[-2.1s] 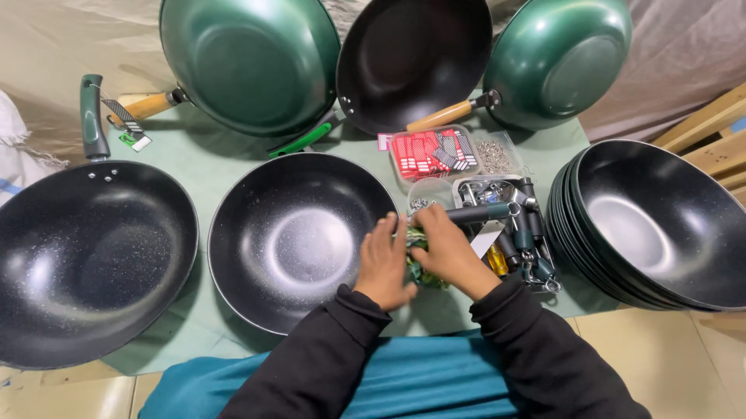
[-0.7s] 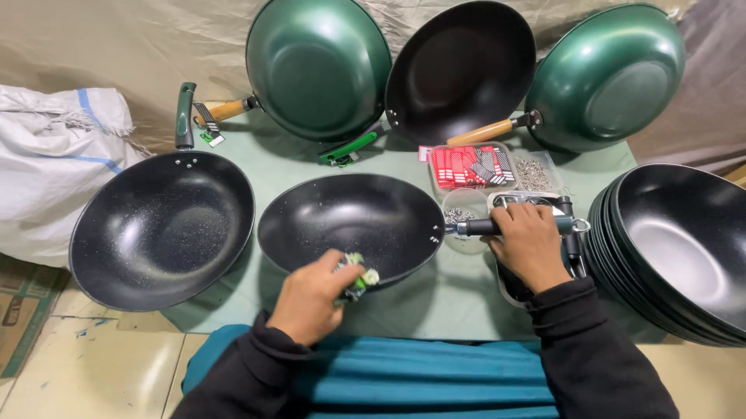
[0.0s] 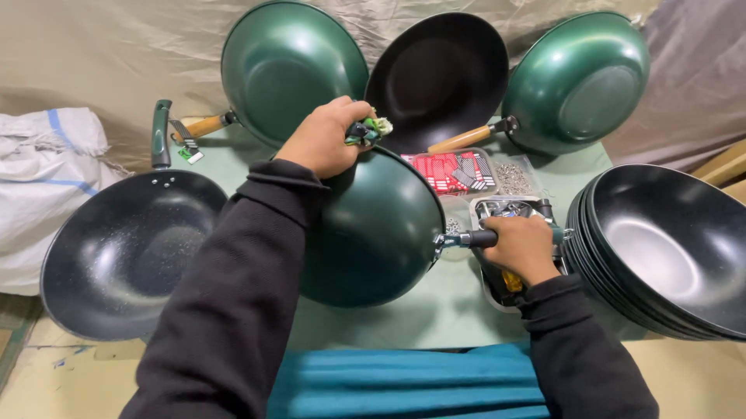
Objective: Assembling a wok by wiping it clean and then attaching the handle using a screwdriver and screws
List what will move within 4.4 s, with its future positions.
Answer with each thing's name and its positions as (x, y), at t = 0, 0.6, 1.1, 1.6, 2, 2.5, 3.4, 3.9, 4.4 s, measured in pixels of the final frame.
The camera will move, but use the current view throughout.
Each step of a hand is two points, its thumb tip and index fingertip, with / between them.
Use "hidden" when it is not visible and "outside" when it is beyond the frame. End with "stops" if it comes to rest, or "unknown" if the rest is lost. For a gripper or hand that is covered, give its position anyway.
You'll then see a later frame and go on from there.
green wok with black and teal handle: (367, 228) (363, 236) (354, 241) (357, 244) (355, 243) (351, 238) (358, 243) (353, 242) (352, 235)
green patterned cloth: (366, 129) (344, 161) (354, 226) (316, 178) (287, 233) (398, 232) (344, 157) (273, 205) (275, 270)
left hand: (373, 147)/(372, 124) (358, 178)/(331, 137) (370, 251)/(371, 221) (322, 190)/(309, 169) (303, 244)/(277, 220) (403, 252)/(396, 215) (336, 161)/(338, 154) (275, 211)/(266, 204) (288, 276)/(264, 275)
right hand: (491, 245)/(488, 233) (476, 250)/(472, 237) (469, 250)/(469, 235) (472, 248)/(468, 237) (473, 247)/(469, 238) (475, 245)/(471, 232) (473, 246)/(471, 235) (467, 245)/(469, 232) (468, 241)/(470, 232)

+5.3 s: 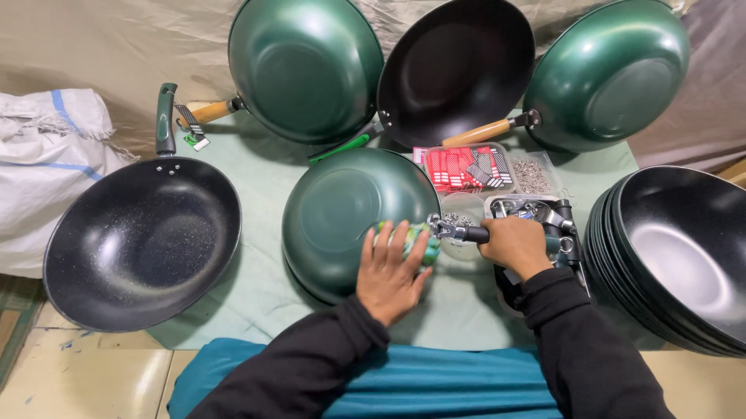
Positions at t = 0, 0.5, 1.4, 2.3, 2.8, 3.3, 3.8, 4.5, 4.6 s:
green patterned cloth: (410, 243) (413, 153) (308, 220) (312, 194) (375, 201) (342, 220) (420, 174) (289, 175) (278, 192)
left hand: (433, 270)/(429, 233) (425, 167)/(415, 149) (317, 238)/(295, 214) (318, 211)/(299, 185) (383, 219)/(374, 184) (353, 241)/(338, 206) (427, 200)/(432, 166) (291, 179)/(279, 175) (284, 197)/(270, 193)

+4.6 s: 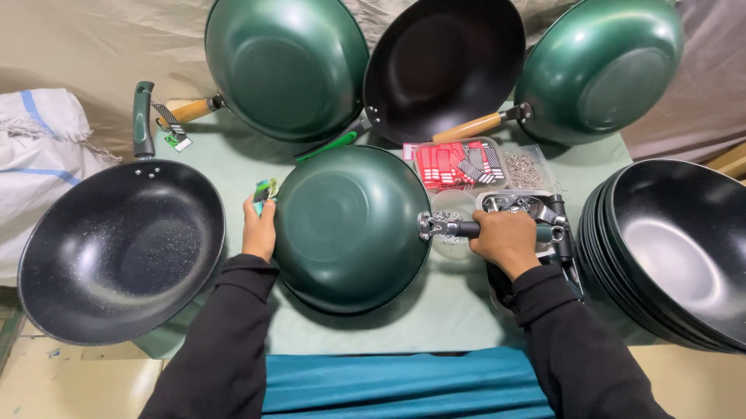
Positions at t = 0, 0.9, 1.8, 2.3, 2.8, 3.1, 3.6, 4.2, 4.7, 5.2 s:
green wok with black and teal handle: (352, 228) (350, 228) (350, 228) (346, 227) (346, 230) (345, 233) (342, 229) (340, 239) stops
green patterned cloth: (265, 193) (369, 239) (428, 222) (427, 224) (430, 219) (434, 243) (438, 203) (428, 226) (454, 254) (434, 215)
left hand: (271, 199)/(257, 194) (379, 259)/(360, 224) (446, 232)/(446, 230) (438, 234)/(440, 228) (445, 227)/(447, 220) (444, 261)/(448, 250) (430, 201)/(434, 195) (446, 243)/(450, 225) (445, 275)/(451, 245) (440, 220)/(443, 211)

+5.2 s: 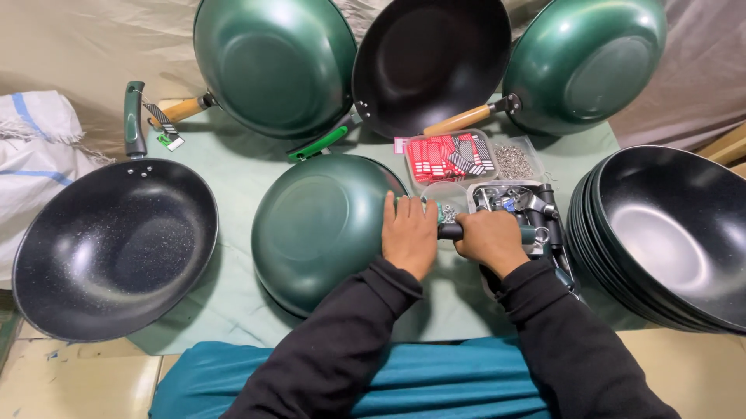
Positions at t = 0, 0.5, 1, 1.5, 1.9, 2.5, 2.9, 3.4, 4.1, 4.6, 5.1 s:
green wok with black and teal handle: (331, 234) (328, 233) (314, 232) stops
green patterned cloth: (420, 209) (419, 208) (419, 206) (419, 206) (429, 215) (521, 205) (445, 206) (520, 212) (423, 211) (509, 212) (457, 206)
left hand: (425, 214)/(429, 204) (441, 228)/(435, 224) (426, 236)/(422, 219) (421, 239)/(427, 211) (440, 224)/(427, 197) (537, 222)/(550, 200) (450, 224)/(457, 203) (533, 246)/(545, 215) (422, 233)/(429, 206) (518, 238)/(532, 213) (461, 233)/(472, 211)
right hand: (459, 239)/(463, 228) (468, 240)/(475, 223) (529, 222)/(520, 214) (541, 215)/(537, 223) (541, 207)/(534, 216) (540, 207)/(532, 219) (540, 210)/(537, 219) stops

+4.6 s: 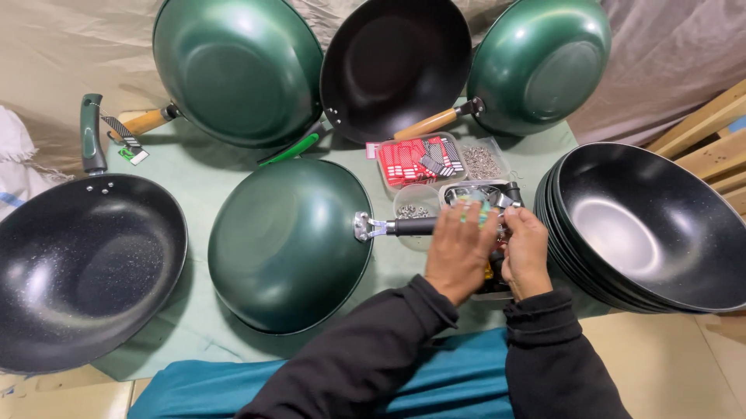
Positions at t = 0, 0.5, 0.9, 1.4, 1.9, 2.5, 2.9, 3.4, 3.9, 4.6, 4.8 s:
green patterned cloth: (476, 211) (427, 207) (398, 214) (487, 212) (400, 213) (488, 209) (417, 213) (445, 214) (474, 212) (445, 214) (484, 209)
left hand: (485, 235)/(497, 211) (432, 234)/(441, 211) (406, 235)/(414, 211) (498, 243)/(513, 215) (397, 246)/(414, 220) (499, 242)/(515, 214) (413, 242)/(429, 215) (442, 244)/(458, 215) (465, 248)/(482, 224) (449, 240)/(458, 218) (497, 243)/(506, 221)

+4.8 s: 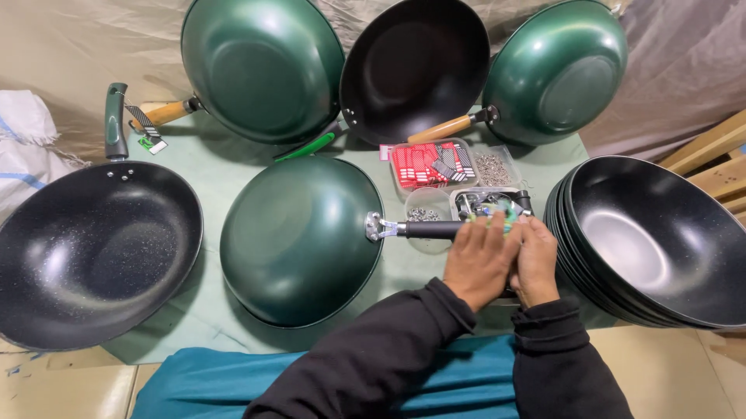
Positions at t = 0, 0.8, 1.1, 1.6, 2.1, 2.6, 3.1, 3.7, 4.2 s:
green patterned cloth: (497, 213) (503, 213) (433, 214) (393, 218) (390, 222) (388, 238) (393, 214) (397, 227) (415, 249)
left hand: (508, 247)/(518, 226) (501, 243)/(516, 222) (426, 236)/(438, 218) (389, 228)/(394, 218) (387, 226)/(391, 228) (381, 246)/(387, 245) (386, 222)/(388, 218) (397, 243)/(411, 229) (426, 261)/(427, 261)

